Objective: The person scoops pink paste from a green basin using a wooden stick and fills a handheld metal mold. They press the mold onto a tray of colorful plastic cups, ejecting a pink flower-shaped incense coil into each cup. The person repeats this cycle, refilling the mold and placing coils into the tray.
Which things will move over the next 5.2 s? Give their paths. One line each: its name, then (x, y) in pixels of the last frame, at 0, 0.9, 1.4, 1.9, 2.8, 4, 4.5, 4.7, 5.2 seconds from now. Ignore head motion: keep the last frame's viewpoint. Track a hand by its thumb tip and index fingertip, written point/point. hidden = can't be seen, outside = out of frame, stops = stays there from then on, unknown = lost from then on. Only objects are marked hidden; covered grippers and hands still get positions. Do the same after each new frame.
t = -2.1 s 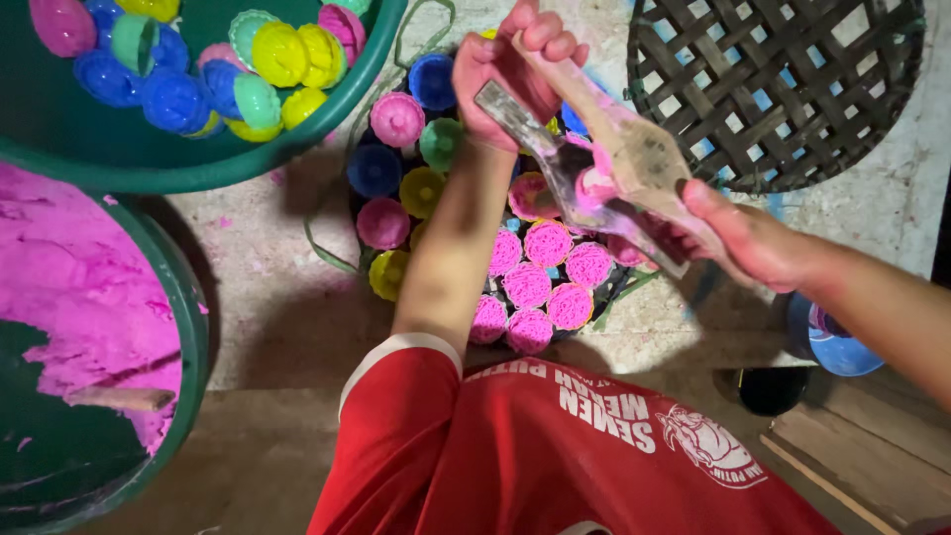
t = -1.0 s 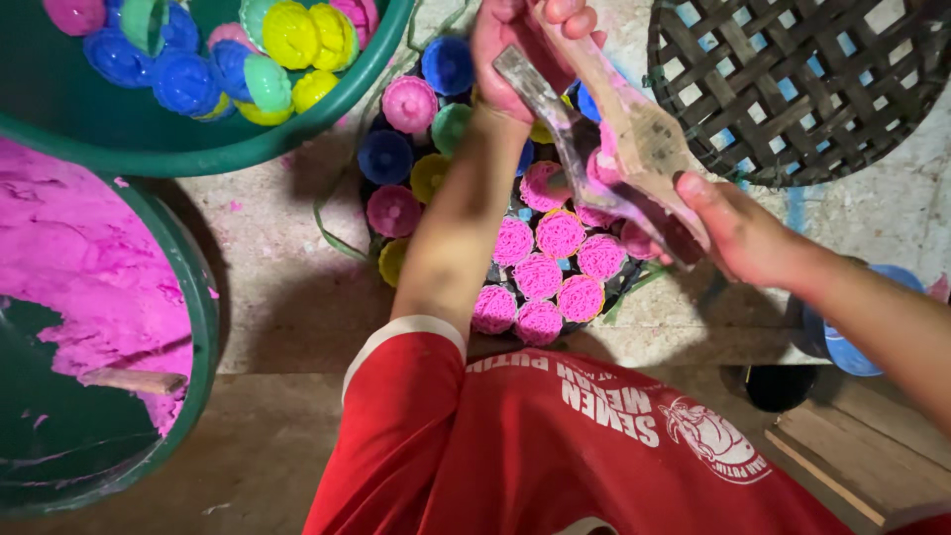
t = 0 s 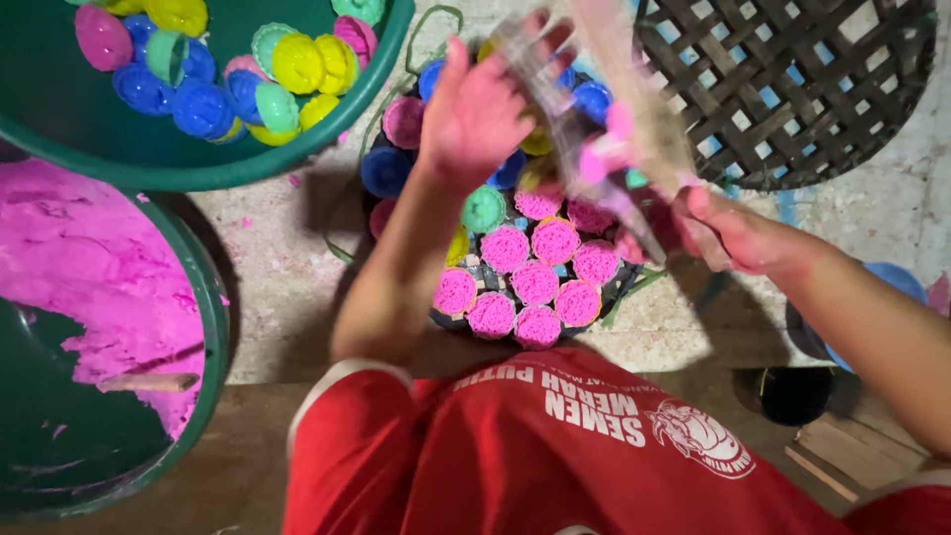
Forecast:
wooden press plunger with white piston: (651, 126) (578, 115) (579, 116) (568, 108) (659, 82) (617, 94) (620, 79) (624, 62) (634, 43)
wooden press mold with brass tube: (591, 171) (542, 142) (542, 144) (530, 135) (613, 100) (585, 120) (584, 103) (592, 86) (598, 68)
left hand: (483, 68)/(547, 37) (450, 11)/(474, 33) (451, 13)/(481, 37) (446, 5)/(479, 28) (515, 142)/(510, 75) outside/(533, 13) outside outside outside
right hand: (697, 198)/(622, 201) (618, 143)/(618, 181) (618, 141)/(615, 180) (607, 129)/(610, 181) (702, 116)/(650, 158) (654, 114)/(661, 165) (657, 95)/(662, 138) (664, 86)/(667, 118) (682, 61)/(679, 103)

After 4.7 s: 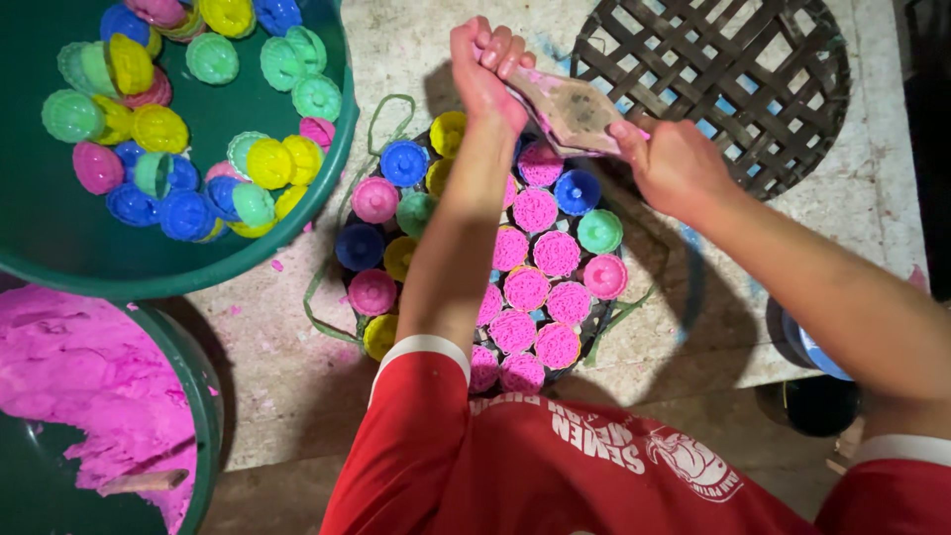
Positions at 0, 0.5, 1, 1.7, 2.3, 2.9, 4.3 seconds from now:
wooden press plunger with white piston: (576, 110) (583, 91) (644, 77) (729, 441) outside outside outside
wooden press mold with brass tube: (550, 137) (554, 118) (606, 97) (651, 480) outside outside outside
wooden scooping stick: (144, 481) (144, 481) (144, 481) (144, 481) (144, 481) (144, 481) outside
left hand: (474, 21)/(482, 48) outside/(488, 10) (540, 113)/(521, 88) (671, 403)/(715, 338) outside outside outside
right hand: (618, 129)/(630, 154) (631, 104)/(641, 137) (683, 112)/(665, 153) outside outside outside outside

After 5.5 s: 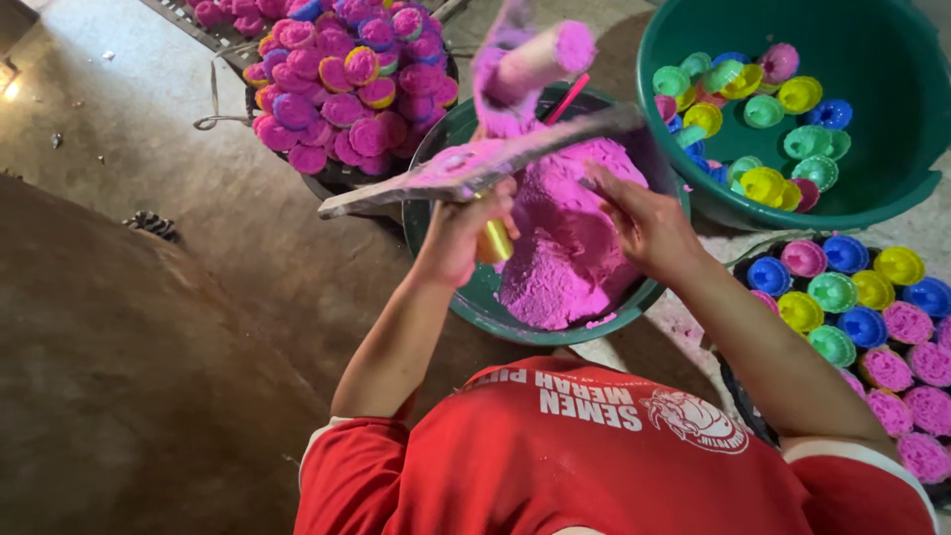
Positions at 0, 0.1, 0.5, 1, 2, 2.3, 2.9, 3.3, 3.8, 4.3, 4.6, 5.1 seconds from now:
wooden press plunger with white piston: (513, 74) (466, 66) (546, 136) (468, 85) (524, 128) (494, 111) (491, 114) (585, 171) (539, 154) (526, 140) (582, 164) (560, 157)
wooden press mold with brass tube: (461, 171) (423, 163) (493, 212) (466, 184) (477, 199) (464, 196) (464, 192) (510, 248) (487, 231) (467, 227) (507, 233) (501, 235)
wooden scooping stick: (597, 187) (590, 202) (616, 205) (565, 206) (573, 233) (675, 226) (675, 317) (671, 211) (640, 224) (641, 214) (658, 234) (647, 251)
left hand: (503, 204)/(503, 176) (469, 186)/(469, 166) (500, 218)/(478, 141) (473, 181)/(460, 152) (445, 161)/(468, 114) (490, 190)/(465, 144) (490, 190)/(467, 142) (526, 249)/(529, 207) (517, 239)/(506, 193) (494, 227)/(483, 175) (536, 261)/(536, 193) (515, 246)/(517, 187)
right hand: (604, 212)/(592, 166) (608, 228)/(587, 186) (598, 228)/(552, 197) (582, 239)/(565, 187) (591, 248)/(561, 212) (669, 241)/(634, 219) (685, 325)/(659, 319) (680, 230)/(662, 220) (652, 247)/(645, 225) (676, 229)/(660, 215) (555, 246)/(553, 228) (556, 253)/(545, 225)

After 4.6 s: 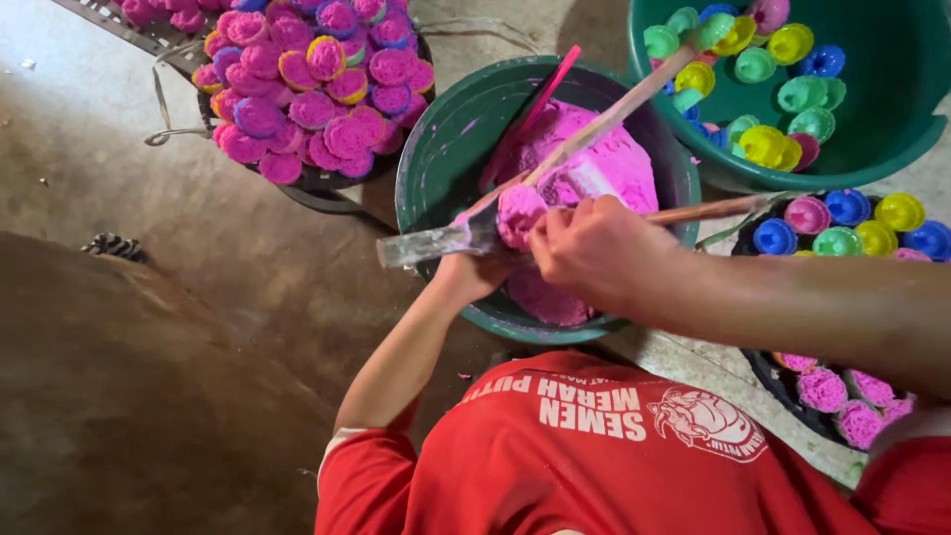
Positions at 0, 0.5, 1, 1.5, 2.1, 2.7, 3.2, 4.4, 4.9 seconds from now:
wooden press plunger with white piston: (580, 144) (551, 140) (526, 119) (438, 77) (435, 62) (788, 172) outside outside outside
wooden press mold with brass tube: (505, 226) (494, 229) (473, 218) (429, 188) (457, 181) (612, 271) outside outside outside
wooden scooping stick: (669, 215) (657, 233) (681, 178) (539, 159) (542, 218) (549, 183) stops
left hand: (539, 253)/(531, 180) (514, 239)/(512, 177) (507, 230)/(494, 185) (458, 171)/(428, 129) (482, 171)/(413, 112) (611, 317)/(641, 292) (785, 358)/(789, 306) (649, 226)/(631, 210) (675, 208)/(679, 187)
right hand: (561, 239)/(556, 220) (561, 245)/(546, 216) (585, 229)/(571, 201) (583, 201)/(538, 145) (549, 235)/(536, 198) (855, 185)/(770, 94) (881, 343)/outside outside outside

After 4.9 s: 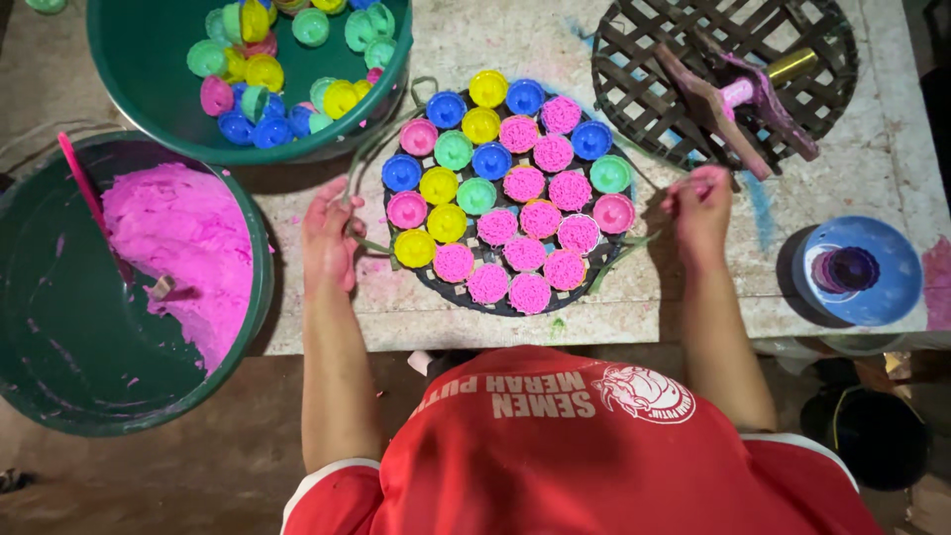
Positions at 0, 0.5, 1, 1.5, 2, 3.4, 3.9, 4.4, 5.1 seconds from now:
wooden press plunger with white piston: (713, 104) (713, 104) (713, 104) (770, 77) (524, 200) (468, 227) (483, 210) (506, 186) (476, 189)
wooden press mold with brass tube: (765, 89) (765, 89) (765, 89) (729, 84) (507, 245) (460, 256) (477, 241) (491, 210) (471, 219)
left hand: (349, 207)/(343, 186) (392, 304)/(389, 269) (413, 416)/(422, 403) (471, 239)/(467, 204) (426, 192)/(440, 170) (388, 205)/(401, 200) (395, 188)/(408, 185) (485, 241)/(491, 215) (387, 165)/(409, 173)
right hand: (684, 178)/(692, 172) (655, 61)/(650, 52) (650, 94)/(717, 6) (789, 135)/(762, 117) (625, 218)/(623, 269) (546, 231)/(579, 273) (558, 219)/(594, 256) (577, 200)/(594, 234) (548, 184)/(599, 229)

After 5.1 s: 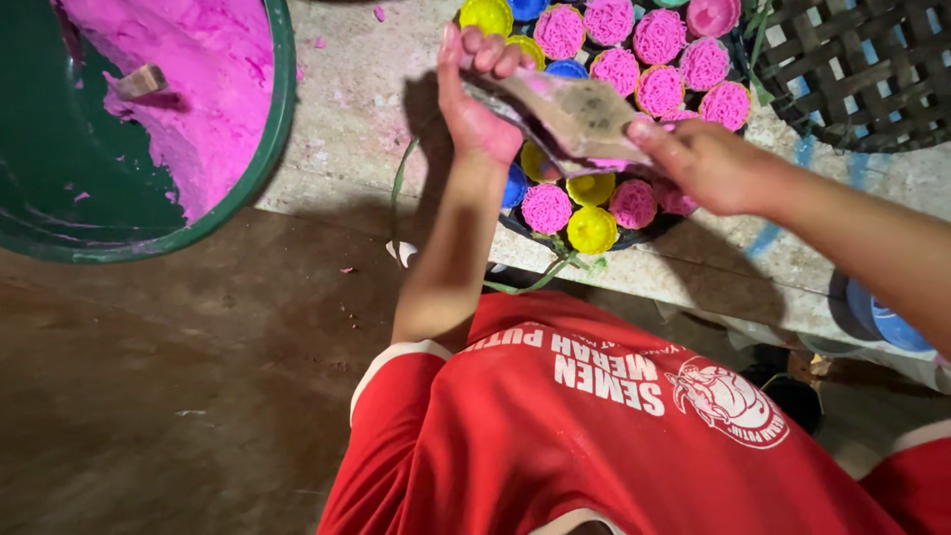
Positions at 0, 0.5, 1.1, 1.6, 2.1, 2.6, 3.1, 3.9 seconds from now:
wooden press plunger with white piston: (588, 116) (568, 119) (564, 115) (591, 95) (613, 80) (713, 49) outside (18, 407)
wooden press mold with brass tube: (557, 152) (543, 150) (539, 146) (562, 126) (579, 104) (655, 63) (470, 431) (3, 448)
left hand: (443, 32)/(469, 54) (438, 36)/(455, 61) (437, 28)/(452, 55) (461, 7)/(475, 38) (524, 90)/(529, 74) (505, 188)/(540, 138) (509, 380)/(506, 377) (39, 496)/(100, 431)
right hand: (642, 128)/(669, 196) (608, 140)/(622, 159) (608, 130)/(612, 147) (634, 109)/(642, 136) (660, 97)/(663, 134) (749, 101)/(692, 114) (677, 504)/(645, 331) (34, 279)/outside

